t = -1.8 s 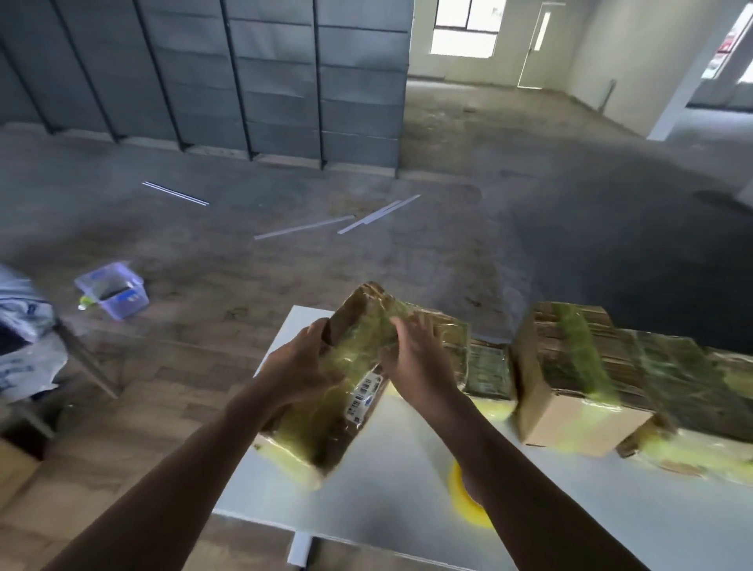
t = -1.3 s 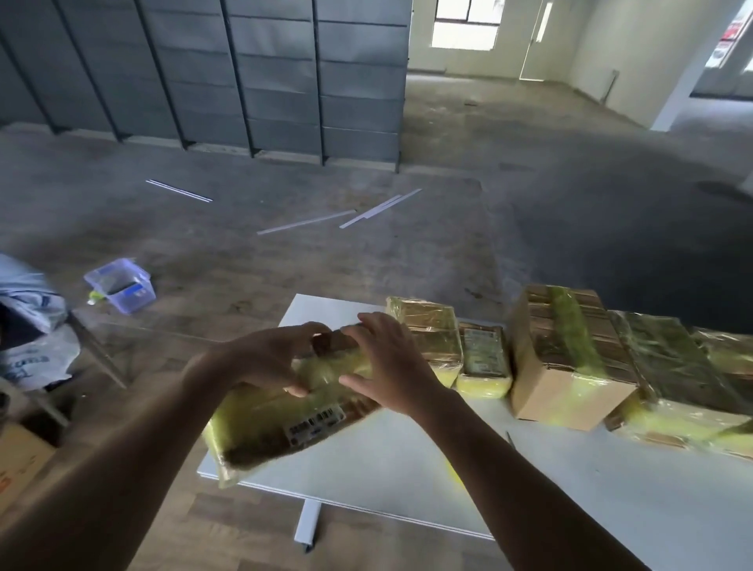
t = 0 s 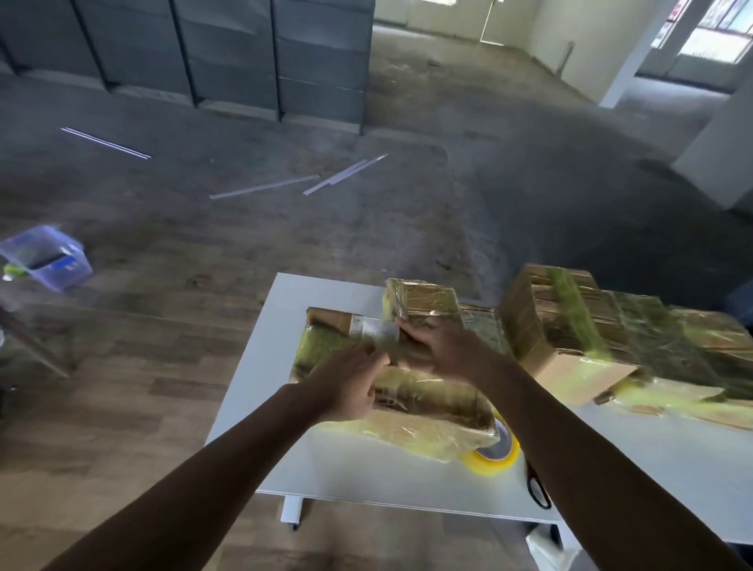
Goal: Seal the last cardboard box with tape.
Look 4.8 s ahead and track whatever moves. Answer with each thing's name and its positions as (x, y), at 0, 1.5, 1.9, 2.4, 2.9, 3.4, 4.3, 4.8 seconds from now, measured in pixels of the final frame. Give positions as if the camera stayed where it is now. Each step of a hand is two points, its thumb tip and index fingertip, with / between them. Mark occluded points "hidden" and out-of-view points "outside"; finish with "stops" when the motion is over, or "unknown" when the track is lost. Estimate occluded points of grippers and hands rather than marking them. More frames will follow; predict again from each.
long taped cardboard box with barcode label: (394, 389) (414, 407) stops
yellow packing tape roll: (492, 447) (492, 447) (492, 447) (512, 422) (534, 337) (463, 319) (466, 303) (454, 297)
left hand: (366, 382)/(382, 361) (557, 410)/(557, 407) (544, 400)/(550, 403) (537, 378)/(557, 377) (487, 323)/(505, 335) (412, 312)/(428, 317) (459, 325)/(453, 322) (457, 318)/(450, 327)
right hand: (397, 359)/(396, 311) (533, 403)/(522, 398) (520, 427)/(531, 425) (527, 424)/(539, 426) (547, 349)/(565, 328) (476, 334)/(497, 295) (460, 321)/(446, 306) (451, 311)/(433, 310)

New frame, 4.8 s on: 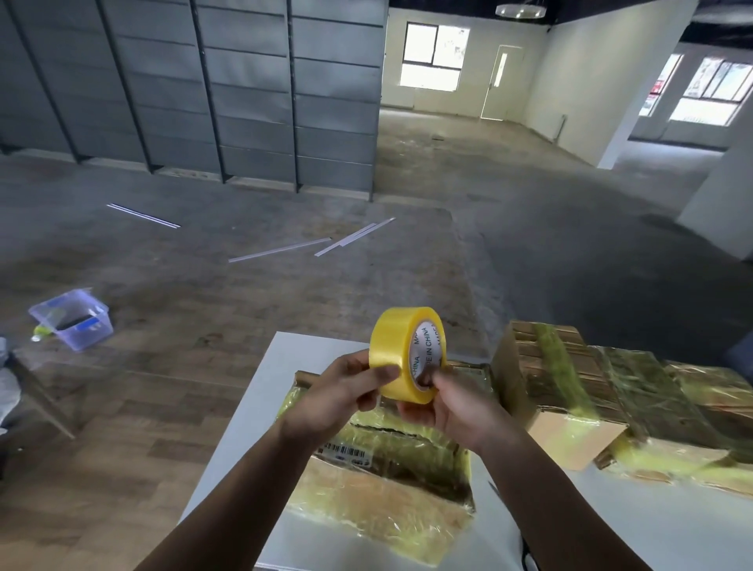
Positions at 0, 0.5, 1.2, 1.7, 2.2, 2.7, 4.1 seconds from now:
yellow packing tape roll: (408, 354) (411, 383) (407, 387) (393, 386) (392, 394) (388, 395) (384, 394)
left hand: (402, 374)/(398, 382) (391, 372)/(384, 389) (376, 368)/(370, 373) (365, 384)/(365, 374) (358, 384)/(356, 381) (350, 380)/(355, 383) (346, 388)/(345, 395)
right hand: (414, 368)/(399, 367) (424, 362)/(425, 326) (414, 383)/(431, 348) (408, 408)/(422, 362) (402, 404)/(417, 358) (395, 409)/(413, 367) (412, 420)/(418, 383)

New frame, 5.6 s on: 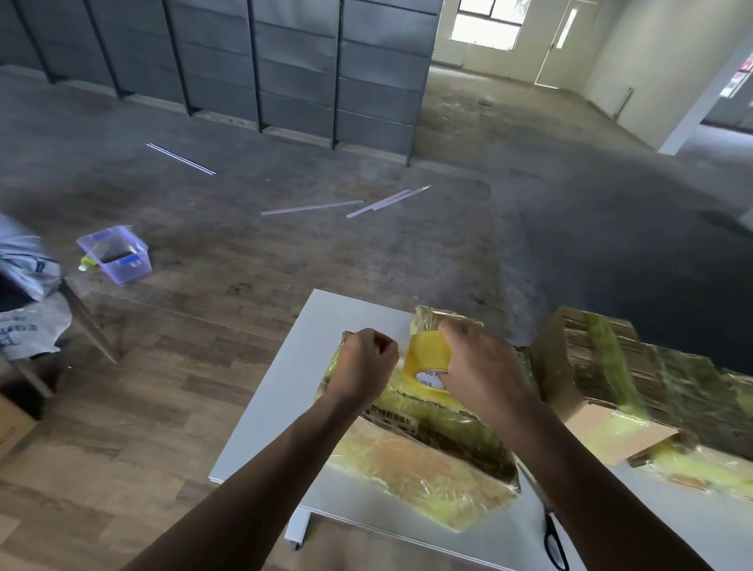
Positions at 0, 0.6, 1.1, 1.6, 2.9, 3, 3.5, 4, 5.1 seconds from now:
yellow packing tape roll: (431, 361) (437, 369) (429, 361) (418, 359) (387, 372) (387, 372) (385, 376) (385, 372) (473, 398)
left hand: (386, 345)/(391, 360) (394, 357)/(388, 354) (384, 356)/(380, 351) (340, 332)/(337, 341) (310, 354)/(298, 367) (317, 360)/(306, 373) (337, 371)/(330, 404) (348, 344)/(340, 354) (389, 372)/(369, 362)
right hand: (433, 356)/(439, 320) (442, 383)/(445, 330) (439, 372)/(446, 331) (422, 368)/(403, 317) (364, 364)/(358, 326) (366, 364)/(359, 325) (367, 373)/(360, 331) (372, 371)/(366, 316) (477, 414)/(485, 367)

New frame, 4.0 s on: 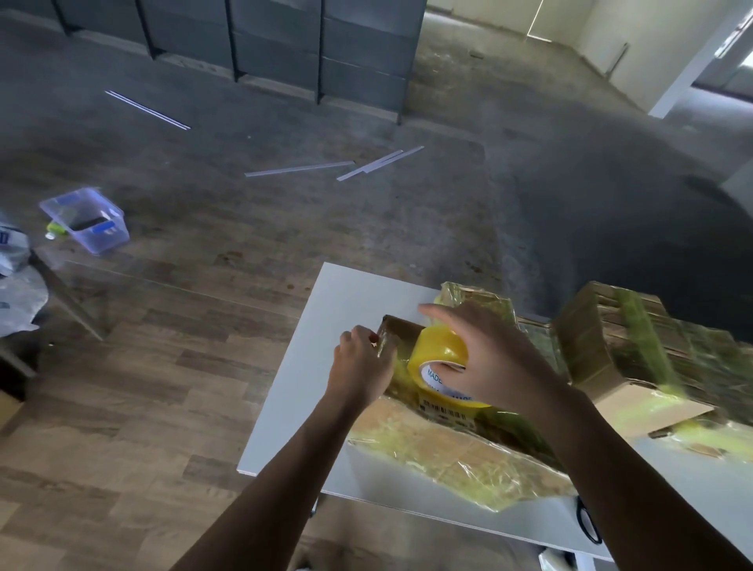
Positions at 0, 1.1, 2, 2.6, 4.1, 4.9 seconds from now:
yellow packing tape roll: (447, 367) (540, 392) (579, 410) (632, 421) (611, 455) (613, 459)
left hand: (391, 332)/(379, 340) (437, 361)/(415, 350) (465, 438)/(462, 339) (469, 435)/(460, 341) (485, 447)/(485, 386) (553, 454)/(578, 408)
right hand: (431, 365)/(422, 304) (551, 412)/(547, 356) (571, 424)/(586, 370) (634, 429)/(617, 360) (593, 446)/(576, 401) (594, 452)/(582, 408)

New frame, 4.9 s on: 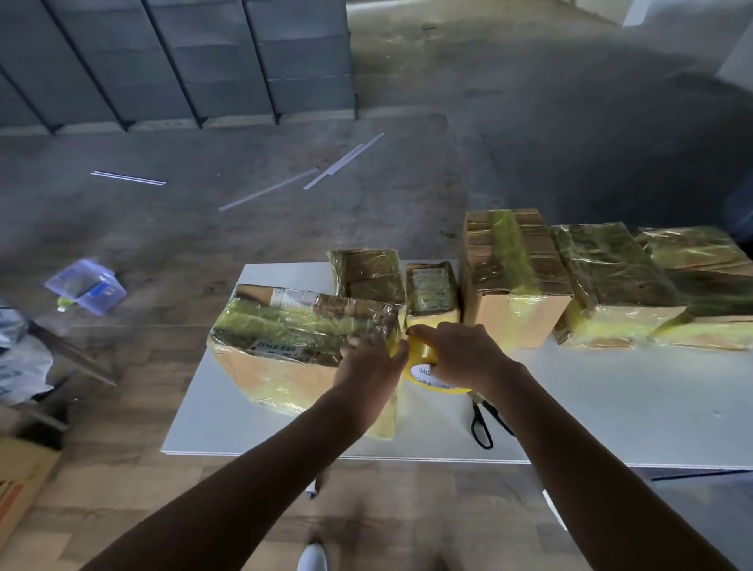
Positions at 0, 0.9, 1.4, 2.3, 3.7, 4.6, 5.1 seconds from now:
long taped cardboard box with barcode label: (306, 356) (268, 335) (264, 329) (283, 333) (259, 340) (267, 342) (265, 332)
yellow packing tape roll: (438, 363) (303, 258) (272, 248) (310, 256) (337, 282) (375, 340) (380, 336)
left hand: (379, 371)/(400, 326) (268, 332)/(255, 258) (243, 320)/(227, 255) (232, 335)/(213, 276) (284, 358)/(265, 262) (285, 352)/(283, 297) (328, 342)/(348, 286)
right hand: (417, 360)/(410, 325) (310, 266)/(309, 202) (296, 251)/(273, 191) (324, 248)/(301, 192) (350, 287)/(314, 240) (383, 338)/(349, 305) (383, 338)/(357, 300)

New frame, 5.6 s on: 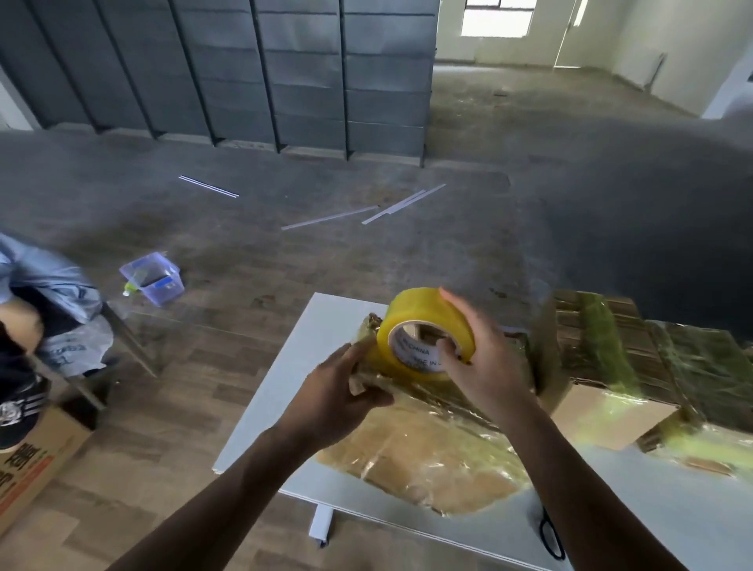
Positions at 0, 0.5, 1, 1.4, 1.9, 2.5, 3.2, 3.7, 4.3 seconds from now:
long taped cardboard box with barcode label: (424, 424) (386, 422) (381, 428) (387, 428) (386, 425) (391, 425) stops
yellow packing tape roll: (425, 334) (413, 378) (408, 375) (454, 401) (464, 399) (526, 459) (519, 459) (546, 482) (516, 478)
left hand: (389, 399)/(380, 333) (325, 411)/(318, 354) (326, 447)/(330, 365) (336, 436)/(352, 360) (377, 431)/(389, 360) (378, 428)/(389, 363) (432, 439)/(458, 406) (453, 462)/(494, 413) (450, 450)/(485, 413)
right hand: (435, 340)/(439, 288) (425, 389)/(399, 331) (421, 389)/(412, 333) (466, 401)/(436, 349) (464, 409)/(468, 359) (526, 453)/(493, 406) (514, 459)/(492, 410) (551, 480)/(527, 425) (524, 473)/(517, 419)

